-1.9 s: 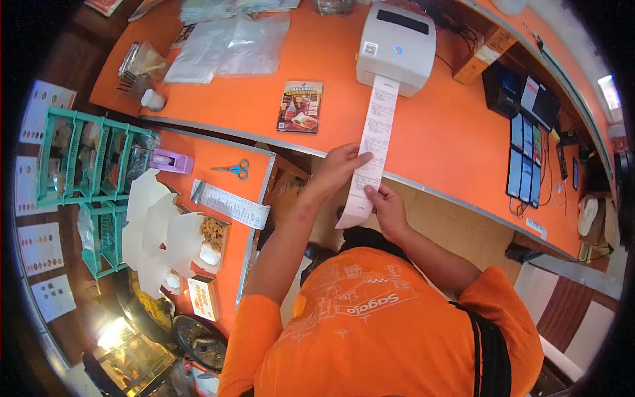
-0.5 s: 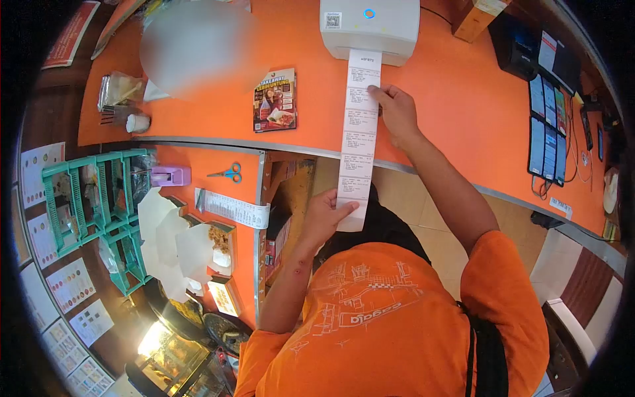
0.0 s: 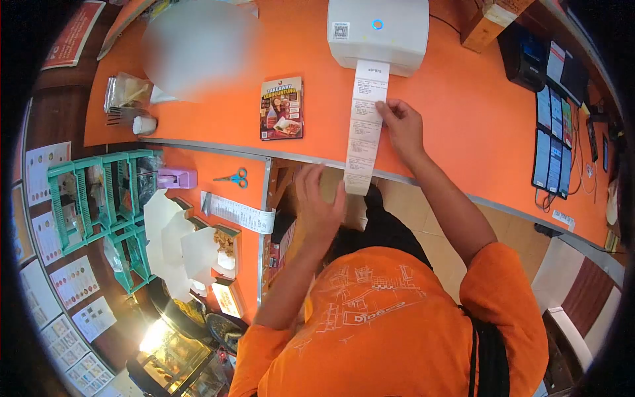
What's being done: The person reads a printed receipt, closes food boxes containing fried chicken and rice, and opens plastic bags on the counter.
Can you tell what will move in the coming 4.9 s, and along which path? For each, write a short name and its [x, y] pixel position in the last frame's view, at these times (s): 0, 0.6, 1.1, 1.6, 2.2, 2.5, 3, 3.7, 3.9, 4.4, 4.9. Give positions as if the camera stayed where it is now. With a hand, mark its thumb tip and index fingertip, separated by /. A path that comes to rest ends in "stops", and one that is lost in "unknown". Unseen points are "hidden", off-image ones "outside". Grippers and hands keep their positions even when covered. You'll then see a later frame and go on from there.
long white strip of printed labels: [364, 137] [372, 143] [350, 146] [334, 153] [323, 156] [326, 156] [268, 243] [260, 281] stops
small white sticker label: [369, 87] hidden hidden hidden hidden [381, 93] [300, 199] [241, 284] [243, 283] [245, 277] [249, 279]
left hand: [340, 179]/[322, 161] [374, 94]/[365, 90] [377, 97]/[369, 88] [383, 95]/[382, 87] [374, 93]/[370, 89] [370, 85]/[365, 82] [302, 215]/[295, 215] [236, 310]/[230, 310] [235, 313]/[230, 313] stops
right hand: [378, 103]/[377, 106] [382, 103]/[377, 97] [383, 104]/[377, 98] [381, 106]/[375, 102] [380, 101]/[374, 96] [379, 103]/[375, 99] [324, 176]/[316, 174] [228, 310]/[221, 304] [232, 304]/[224, 299] [230, 299]/[224, 288] [235, 298]/[241, 296]

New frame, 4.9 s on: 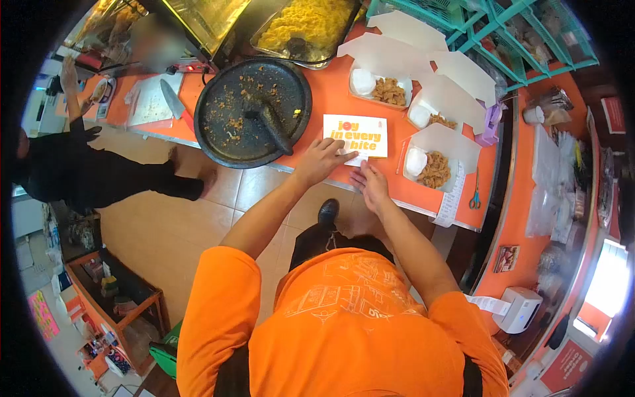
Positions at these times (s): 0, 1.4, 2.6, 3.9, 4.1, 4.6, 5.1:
long white strip of printed labels: [486, 304] [486, 304] [492, 324] [492, 334] [492, 334] [495, 336] [499, 339]
left hand: [338, 158]/[356, 150] [338, 206]/[341, 192] [486, 322]/[483, 319] [468, 339]/[468, 337] [468, 340]/[468, 338] [468, 339]/[468, 337] [471, 337]/[476, 330]
right hand: [363, 159]/[357, 161] [389, 234]/[387, 236] [477, 326]/[476, 319] [469, 340]/[468, 338] [464, 345]/[464, 342] stops

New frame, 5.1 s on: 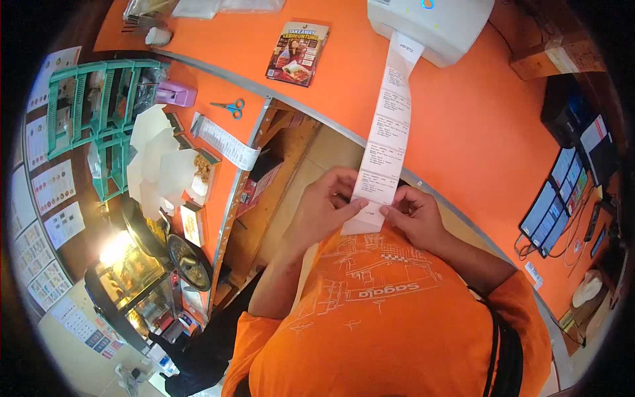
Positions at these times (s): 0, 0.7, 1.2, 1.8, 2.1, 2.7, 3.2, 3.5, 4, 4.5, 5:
long white strip of printed labels: [388, 137] [391, 130] [386, 125] [231, 145] [231, 145] hidden hidden hidden hidden hidden hidden
bunch of clear sachets of green sauce: hidden hidden hidden hidden hidden hidden hidden [145, 92] [120, 116] [134, 210] [153, 242]
left hand: [364, 198]/[359, 176] [365, 185]/[352, 154] [357, 181]/[346, 154] [271, 192]/[266, 179] [204, 217]/[202, 213] [193, 228]/[193, 225] [170, 212]/[169, 209] [171, 220]/[170, 216] [133, 207]/[135, 204] [130, 210]/[132, 204] [149, 243]/[152, 237]
right hand: [384, 206]/[388, 207] [376, 202]/[383, 203] [369, 196]/[375, 198] [369, 177]/[375, 177] [192, 138]/[198, 138] [148, 98]/[151, 99] [151, 91]/[151, 86] [142, 96]/[142, 91] [113, 111]/[114, 109] [128, 200]/[128, 199] [118, 210]/[118, 209]

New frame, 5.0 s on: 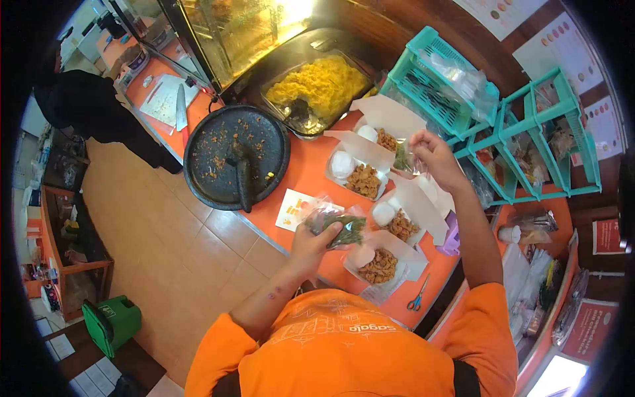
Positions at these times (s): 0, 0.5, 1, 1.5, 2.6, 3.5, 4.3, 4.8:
bunch of clear sachets of green sauce: [335, 226] [307, 219] [329, 204] [318, 207] [293, 210] [304, 210] [315, 228] [376, 292]
clear sachet of green sauce: hidden hidden hidden hidden [373, 158] hidden hidden [415, 188]
clear sachet of green sauce: hidden hidden hidden hidden hidden hidden [408, 206] [394, 205]
left hand: [340, 222]/[340, 209] [289, 214]/[291, 201] [294, 214]/[298, 203] [274, 206]/[279, 200] [278, 202]/[284, 196] [286, 197]/[291, 194] [358, 219]/[365, 225] [391, 294]/[393, 289]
right hand: [413, 143]/[413, 145] [356, 121]/[350, 104] [347, 137]/[347, 131] [295, 196]/[300, 191] [384, 150]/[382, 142] [325, 174]/[326, 166] [425, 213]/[429, 210] [418, 290]/[417, 278]

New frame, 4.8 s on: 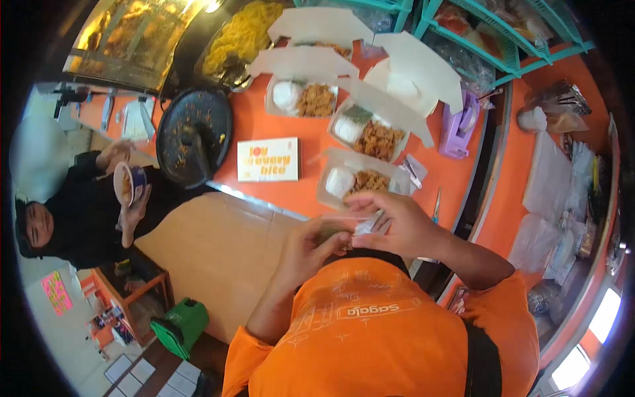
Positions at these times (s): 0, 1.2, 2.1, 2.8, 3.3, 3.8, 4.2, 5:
bunch of clear sachets of green sauce: [363, 224] hidden hidden hidden [340, 169] stops
left hand: [339, 228]/[345, 220] [287, 318]/[287, 316] [459, 91]/[464, 87] [309, 278]/[306, 273] [312, 292]/[309, 289] [312, 290]/[310, 287] unknown
right hand: [362, 218]/[360, 200] [353, 201]/[356, 186] [525, 93]/[523, 85] [454, 68]/[449, 63] [442, 41]/[445, 38] [438, 44]/[441, 38] [454, 42]/[451, 44] [488, 80]/[489, 79]

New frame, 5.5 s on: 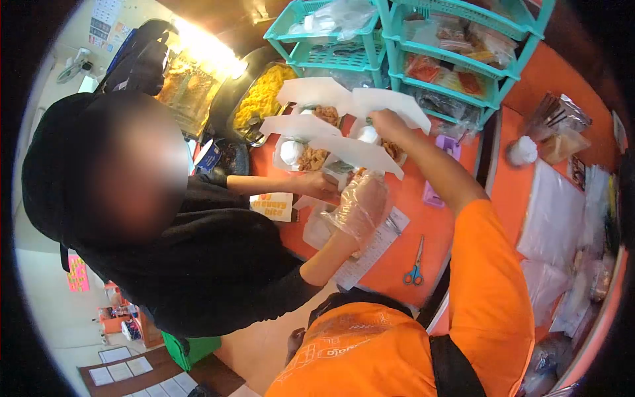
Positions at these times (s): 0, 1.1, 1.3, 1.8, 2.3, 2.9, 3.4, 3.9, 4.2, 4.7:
left hand: [304, 329]/[304, 328] [306, 330]/[306, 328] [305, 331]/[307, 328] [308, 326]/[309, 325] [283, 331]/[284, 327] [269, 344]/[270, 341] [282, 322]/[284, 319] [339, 256]/[341, 249] stops
right hand: [374, 118]/[371, 118] [371, 119]/[371, 120] [368, 117]/[369, 112] [553, 217]/[542, 193] [514, 372]/[511, 366] [356, 278]/[363, 275] [376, 262]/[385, 248] [381, 256]/[384, 239] stops

